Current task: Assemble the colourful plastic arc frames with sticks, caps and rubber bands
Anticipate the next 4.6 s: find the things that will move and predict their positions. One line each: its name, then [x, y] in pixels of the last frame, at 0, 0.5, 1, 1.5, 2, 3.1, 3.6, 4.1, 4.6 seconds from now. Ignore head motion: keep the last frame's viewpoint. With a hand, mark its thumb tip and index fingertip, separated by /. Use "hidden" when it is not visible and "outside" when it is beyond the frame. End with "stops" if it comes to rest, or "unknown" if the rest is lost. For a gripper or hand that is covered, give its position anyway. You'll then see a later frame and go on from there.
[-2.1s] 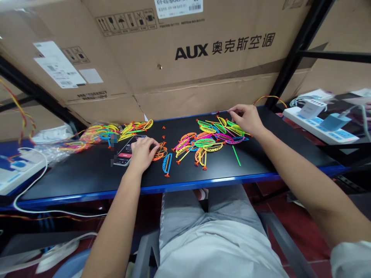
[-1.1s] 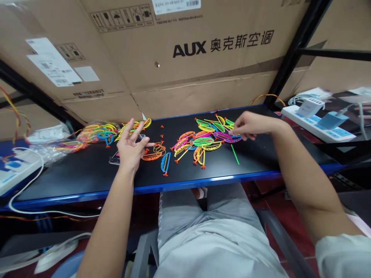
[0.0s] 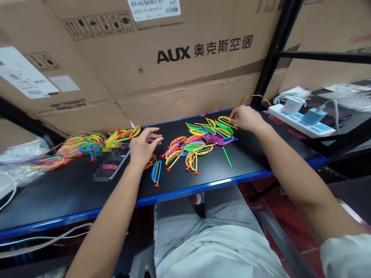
second yellow arc frame with orange cap: [225, 120] [231, 110] [235, 124] stops
yellow arc frame with stick: hidden hidden hidden hidden hidden hidden hidden [217, 128] [195, 128]
left hand: [162, 139]/[160, 130] [158, 136]/[155, 131] [155, 135]/[152, 131] [152, 136]/[153, 133] [150, 135]/[152, 132] [154, 137]/[156, 135] [163, 138]/[161, 135] [168, 138]/[165, 138] [169, 129]/[164, 127]
right hand: [230, 122]/[230, 122] [232, 112]/[233, 109] [239, 124]/[242, 123] [223, 131]/[225, 126] [227, 124]/[224, 123] [221, 131]/[212, 124] [222, 130]/[221, 130] [223, 126]/[222, 128] [196, 125]/[193, 122]

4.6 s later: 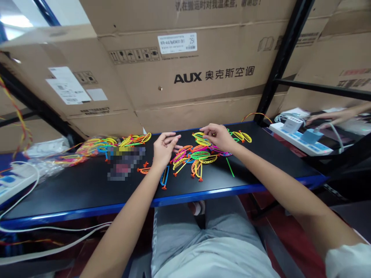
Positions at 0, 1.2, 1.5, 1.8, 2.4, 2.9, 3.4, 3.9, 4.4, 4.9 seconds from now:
yellow arc frame with stick: [201, 138] [187, 144] [189, 141] [190, 140] [189, 144] [201, 131] [224, 134] [224, 135] hidden hidden
thin rubber band: hidden hidden hidden hidden hidden hidden [156, 154] [154, 149] [133, 144] [136, 142]
left hand: [179, 137]/[174, 135] [188, 145]/[186, 141] [188, 144]/[191, 145] [182, 141]/[192, 144] [178, 142]/[191, 142] [161, 133]/[167, 139] [159, 159]/[160, 158] [155, 147]/[151, 146] [137, 143]/[130, 141] [146, 141]/[135, 135]
right hand: [203, 136]/[200, 133] [186, 146]/[190, 142] [188, 142]/[192, 139] [188, 142]/[193, 137] [188, 145]/[192, 141] [200, 133]/[202, 132] [225, 134]/[223, 132] [224, 130]/[222, 130] [239, 125]/[237, 126] [245, 133]/[245, 134]

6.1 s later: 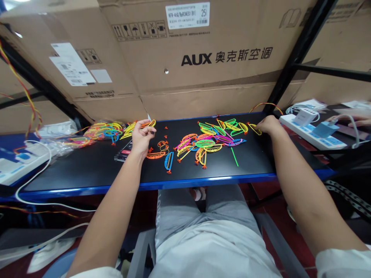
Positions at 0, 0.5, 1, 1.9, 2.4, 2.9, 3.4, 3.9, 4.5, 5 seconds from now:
yellow arc frame with orange cap: hidden hidden hidden [190, 135] [188, 136] [204, 127] [251, 126] [252, 126] stops
magenta arc frame: [184, 144] [184, 144] [184, 144] [184, 144] [184, 144] [184, 144] [184, 144] [185, 142] [178, 129] [179, 138]
thin rubber band: [146, 127] [146, 127] [153, 129] [179, 128] [182, 133] hidden hidden hidden hidden hidden
left hand: [155, 136]/[150, 122] [153, 136]/[148, 122] [160, 131]/[160, 121] [189, 134]/[177, 110] [192, 138]/[184, 116] [175, 133]/[178, 123] [172, 135]/[172, 132] [183, 146]/[182, 143] [175, 135]/[175, 130] [172, 136]/[174, 139]

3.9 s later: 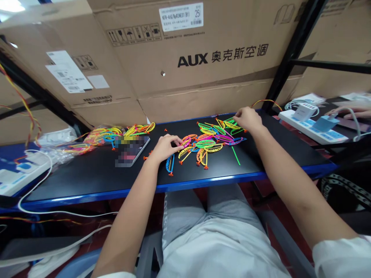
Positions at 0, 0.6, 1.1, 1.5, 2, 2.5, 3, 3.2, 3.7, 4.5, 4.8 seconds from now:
magenta arc frame: [185, 144] [178, 131] [179, 139] stops
left hand: [183, 148]/[182, 145] [175, 137]/[174, 132] [172, 138]/[174, 141] [174, 142]/[175, 142] [164, 133]/[165, 135] [182, 132]/[184, 135] [192, 138]/[191, 141] [189, 138]/[190, 137] [186, 142]/[186, 142] stops
right hand: [233, 120]/[234, 120] [207, 134]/[204, 130] [211, 130]/[207, 126] [212, 129]/[209, 126] [211, 127]/[206, 123] [196, 132]/[200, 136] [191, 147]/[187, 148] [195, 138]/[197, 133] [216, 112]/[220, 114] [220, 126]/[218, 125] [229, 120]/[229, 121]

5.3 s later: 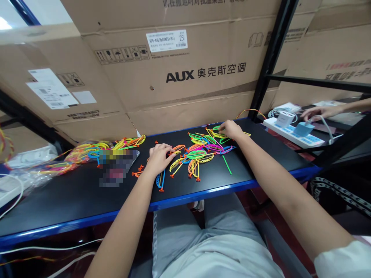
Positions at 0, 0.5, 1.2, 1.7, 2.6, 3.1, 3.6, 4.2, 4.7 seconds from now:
green arc frame: [224, 140] [224, 132] [211, 127] [185, 152] [186, 153] [182, 147] [181, 146] [180, 149] [200, 130]
left hand: [175, 153]/[175, 154] [175, 154]/[175, 154] [174, 147]/[173, 140] [180, 147]/[183, 156] [184, 151]/[184, 159] [182, 145]/[183, 156] [180, 143]/[182, 154] [177, 142]/[180, 154] [154, 141]/[158, 148]
right hand: [220, 132]/[218, 131] [226, 135]/[222, 134] [210, 131]/[210, 130] [188, 153]/[184, 151] [184, 156]/[183, 154] [179, 157]/[185, 155] [176, 156]/[185, 154] [187, 137]/[190, 136] [197, 128]/[201, 132]

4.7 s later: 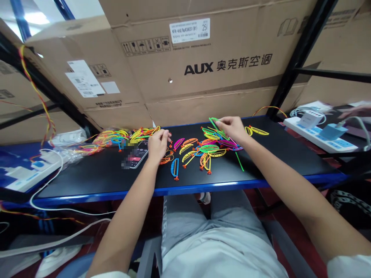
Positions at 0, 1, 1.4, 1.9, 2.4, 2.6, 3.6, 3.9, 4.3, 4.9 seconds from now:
green arc frame: [215, 124] [196, 144] [196, 144] [195, 144] [196, 145] [197, 145] [227, 127] [231, 129] hidden hidden
left hand: [169, 131]/[172, 139] [188, 139]/[184, 139] [188, 139]/[184, 140] [188, 140]/[185, 141] [190, 141]/[183, 140] [191, 141]/[183, 141] [187, 151]/[188, 146] [185, 149]/[185, 148] [185, 147]/[183, 148] [176, 140]/[178, 139]
right hand: [212, 122]/[214, 126] [194, 150]/[201, 149] [193, 149]/[200, 149] [194, 148]/[201, 149] [194, 148]/[201, 149] [195, 148]/[201, 149] [225, 128]/[224, 126] [230, 127]/[227, 126] [227, 131]/[224, 131] [222, 129]/[221, 130]

